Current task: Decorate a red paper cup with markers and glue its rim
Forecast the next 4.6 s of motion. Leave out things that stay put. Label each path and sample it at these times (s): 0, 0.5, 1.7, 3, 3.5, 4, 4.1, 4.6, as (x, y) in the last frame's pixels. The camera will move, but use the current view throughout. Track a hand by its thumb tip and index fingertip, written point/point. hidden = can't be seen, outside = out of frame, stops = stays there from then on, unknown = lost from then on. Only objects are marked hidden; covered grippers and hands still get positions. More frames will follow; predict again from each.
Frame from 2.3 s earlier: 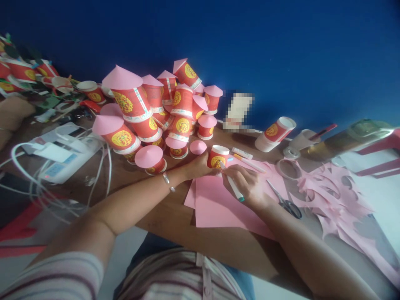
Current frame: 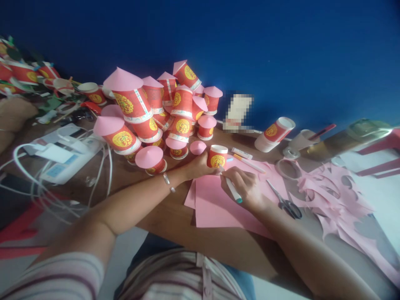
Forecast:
white marker with teal end: (233, 190) (232, 190) (242, 194) (232, 158) (233, 157) (233, 162) stops
left hand: (226, 171)/(223, 156) (225, 172)/(226, 159) (225, 173)/(226, 156) (226, 174)/(228, 154) (225, 174)/(224, 151) (219, 165)/(219, 144) (219, 164)/(218, 143) (223, 173)/(223, 147)
right hand: (226, 175)/(223, 179) (226, 176)/(224, 180) (228, 176)/(225, 177) (226, 164)/(225, 154) (228, 163)/(225, 154) (223, 171)/(224, 157) stops

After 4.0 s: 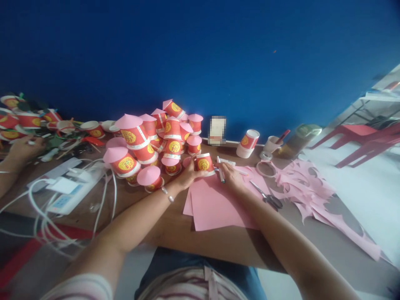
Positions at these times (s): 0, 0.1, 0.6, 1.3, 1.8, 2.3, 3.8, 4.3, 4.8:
white marker with teal end: (221, 170) (221, 171) (221, 171) (223, 175) (222, 180) (223, 181) (223, 178) stops
right hand: (214, 180)/(213, 167) (214, 180)/(213, 167) (214, 177)/(214, 166) (217, 175)/(214, 172) (213, 178)/(213, 176) (214, 179)/(214, 177) (216, 177)/(215, 175) stops

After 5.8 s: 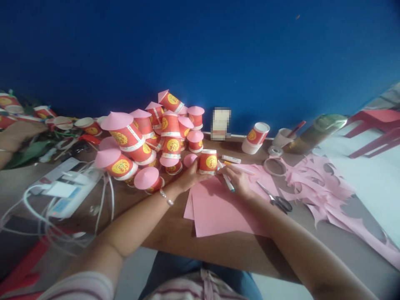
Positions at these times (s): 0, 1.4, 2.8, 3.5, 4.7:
red paper cup: (208, 162) (210, 175) stops
white marker with teal end: (227, 181) (233, 162) (238, 160) (231, 161) (219, 161)
left hand: (212, 175)/(211, 157) (210, 178)/(213, 159) (211, 154)/(210, 153) (216, 159)/(214, 158) (214, 156)/(212, 158)
right hand: (219, 179)/(217, 176) (224, 171)/(225, 157) (231, 154)/(225, 154) (224, 157)/(223, 161) (224, 164)/(222, 165)

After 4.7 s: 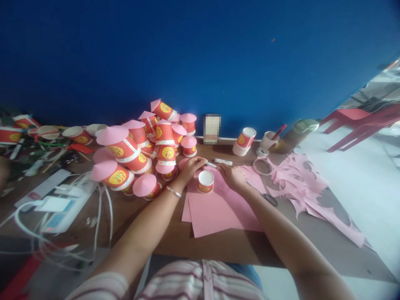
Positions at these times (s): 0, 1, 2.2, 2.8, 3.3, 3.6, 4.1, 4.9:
red paper cup: (206, 182) (206, 182) (206, 182) (206, 181) (205, 172) stops
left hand: (207, 161)/(206, 162) (208, 163)/(205, 159) (208, 161)/(207, 164) (200, 177)/(211, 167) (200, 159)/(208, 162) (198, 158)/(206, 161) (209, 169)/(209, 163) (212, 164)/(207, 163)
right hand: (217, 167)/(215, 168) (222, 170)/(222, 171) (218, 166)/(219, 168) (232, 161)/(232, 162) (230, 162)/(231, 163) (229, 166)/(227, 165) (218, 172)/(219, 159) (227, 169)/(224, 161)

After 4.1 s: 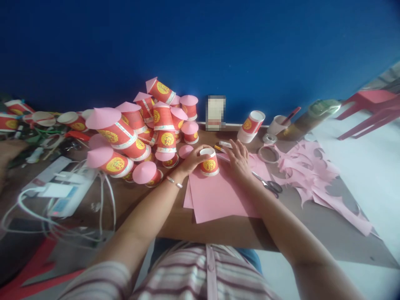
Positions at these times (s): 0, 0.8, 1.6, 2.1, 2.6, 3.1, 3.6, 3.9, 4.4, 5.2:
red paper cup: (209, 162) (208, 162) (214, 165) (214, 167) (213, 170) stops
white glue tube: (226, 145) (226, 145) (226, 145) (226, 145) (226, 145) (226, 145) (226, 145) (226, 145) (229, 147) (222, 167)
left hand: (212, 156)/(212, 151) (215, 151)/(210, 150) (210, 154)/(212, 148) (211, 147)/(209, 149) (194, 160)/(195, 156) (186, 160)/(188, 148) (189, 162)/(196, 155) (189, 167)/(198, 157) (191, 165)/(198, 159) (212, 164)/(211, 150)
right hand: (221, 159)/(223, 146) (230, 157)/(227, 148) (234, 157)/(230, 146) (231, 157)/(228, 148) (228, 155)/(224, 145) (230, 154)/(227, 149) (232, 158)/(230, 158) (242, 155)/(239, 158) (234, 148)/(231, 149) (224, 167)/(216, 162)

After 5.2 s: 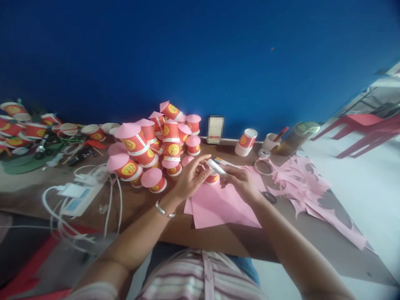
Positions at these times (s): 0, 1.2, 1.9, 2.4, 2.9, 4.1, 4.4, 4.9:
white glue tube: (217, 167) (226, 178) (214, 179) (217, 175) (220, 172) (226, 161) stops
left hand: (210, 171)/(210, 159) (196, 169)/(200, 162) (218, 183)/(213, 180) (219, 180)/(216, 177) (222, 186)/(220, 176) (218, 179)/(213, 167) stops
right hand: (221, 173)/(215, 170) (229, 179)/(229, 176) (226, 178)/(222, 185) (227, 178)/(223, 178) (225, 182)/(220, 176) (220, 167)/(225, 168) stops

